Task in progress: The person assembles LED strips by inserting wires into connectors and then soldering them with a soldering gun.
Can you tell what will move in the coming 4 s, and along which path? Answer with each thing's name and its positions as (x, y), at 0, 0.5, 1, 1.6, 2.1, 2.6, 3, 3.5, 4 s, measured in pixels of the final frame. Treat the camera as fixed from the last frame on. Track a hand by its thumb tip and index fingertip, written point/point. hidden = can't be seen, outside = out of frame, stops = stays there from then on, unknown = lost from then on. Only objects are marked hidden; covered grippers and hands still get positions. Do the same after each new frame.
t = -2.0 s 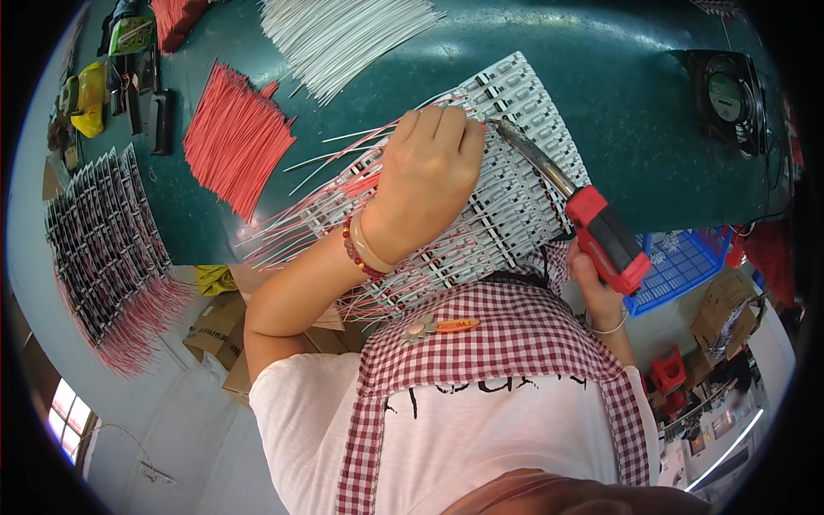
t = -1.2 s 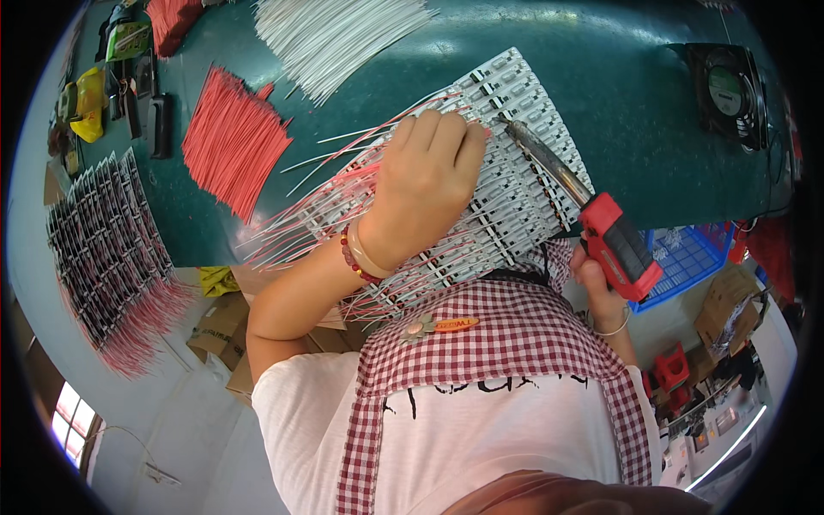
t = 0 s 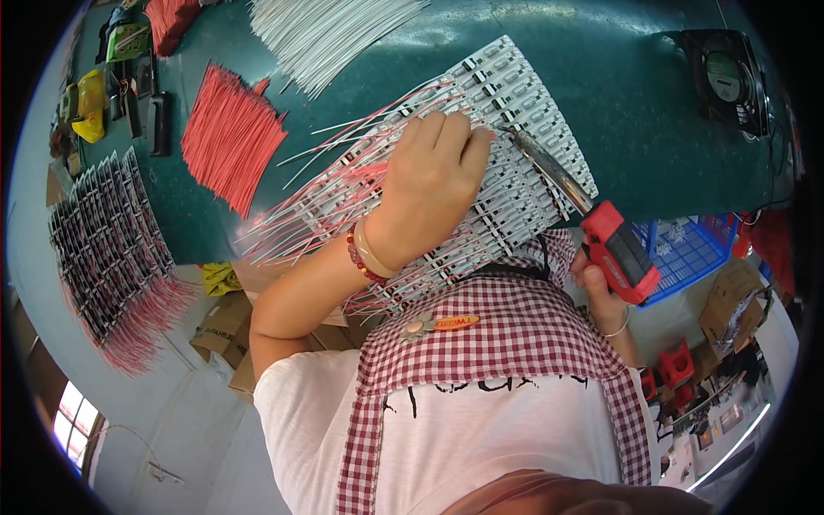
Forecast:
red and black soldering gun: (604, 228) (593, 228) (607, 235) (591, 236) (607, 245) (592, 247) (615, 249) (601, 250) (608, 258)
small bunch of red wires: (369, 173) (371, 186) (372, 180) (379, 201) (377, 180) (389, 207) (386, 202) (395, 204) (393, 214)
left hand: (475, 155)/(477, 140) (476, 151)/(475, 143) (474, 159)/(480, 145) (474, 164)/(490, 146) (482, 165)/(482, 151) (479, 172)/(495, 156) (483, 166)/(489, 160) (486, 180)/(503, 166) (486, 178)/(498, 166)
right hand: (581, 269)/(581, 241) (567, 267)/(570, 251) (583, 277)/(588, 238) (569, 273)/(570, 260) (581, 285)/(581, 257) (571, 281)/(571, 272) (590, 292)/(586, 258) (586, 291)/(573, 280) (582, 300)/(575, 282)

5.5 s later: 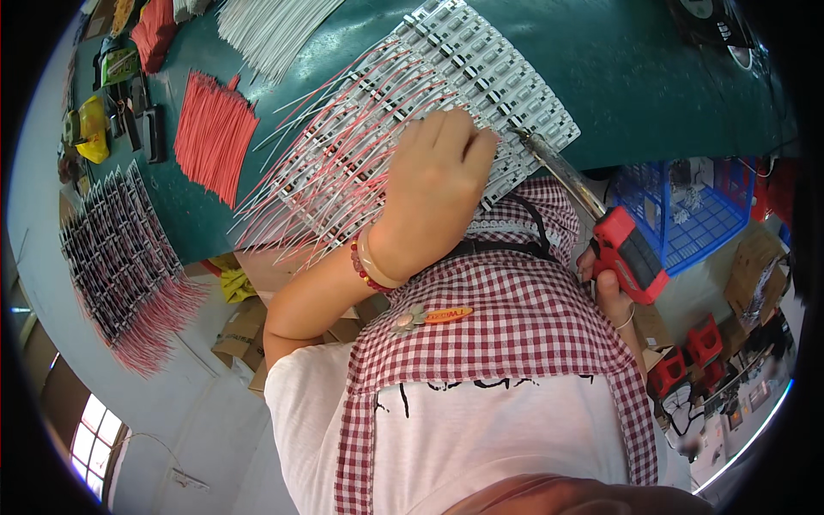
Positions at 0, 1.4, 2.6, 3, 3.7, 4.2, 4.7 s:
left hand: (478, 152)/(485, 143) (477, 155)/(482, 139) (492, 151)/(496, 151) (493, 148)/(493, 149) (492, 155)/(496, 149) stops

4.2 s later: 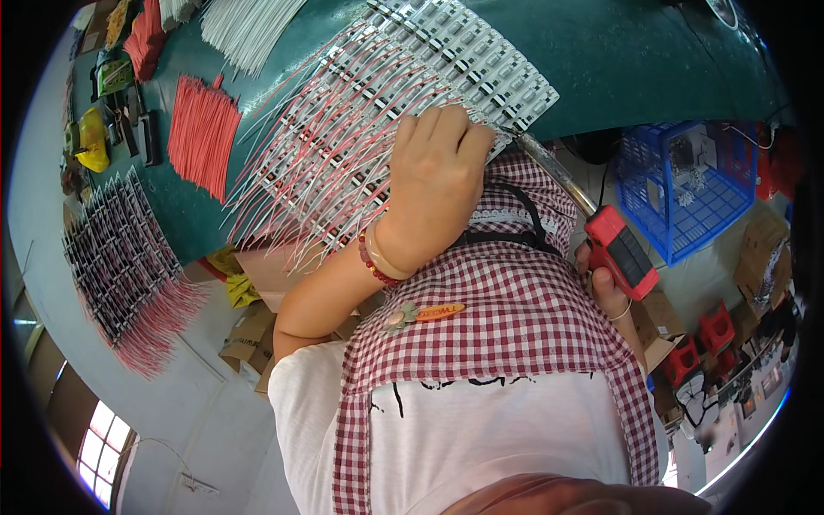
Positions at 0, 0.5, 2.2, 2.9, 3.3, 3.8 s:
red and black soldering gun: (605, 230) (605, 227) (602, 230) (593, 223) (601, 228) (645, 182)
left hand: (482, 145)/(488, 138) (480, 141)/(481, 137) (483, 137)/(478, 131) (475, 135)/(473, 132) (473, 135)/(472, 130) (405, 193)/(418, 140)
right hand: (590, 271)/(582, 254) (592, 268)/(583, 254) (585, 265)/(577, 251) (582, 262)/(574, 245) (591, 269)/(578, 248) (638, 240)/(611, 180)

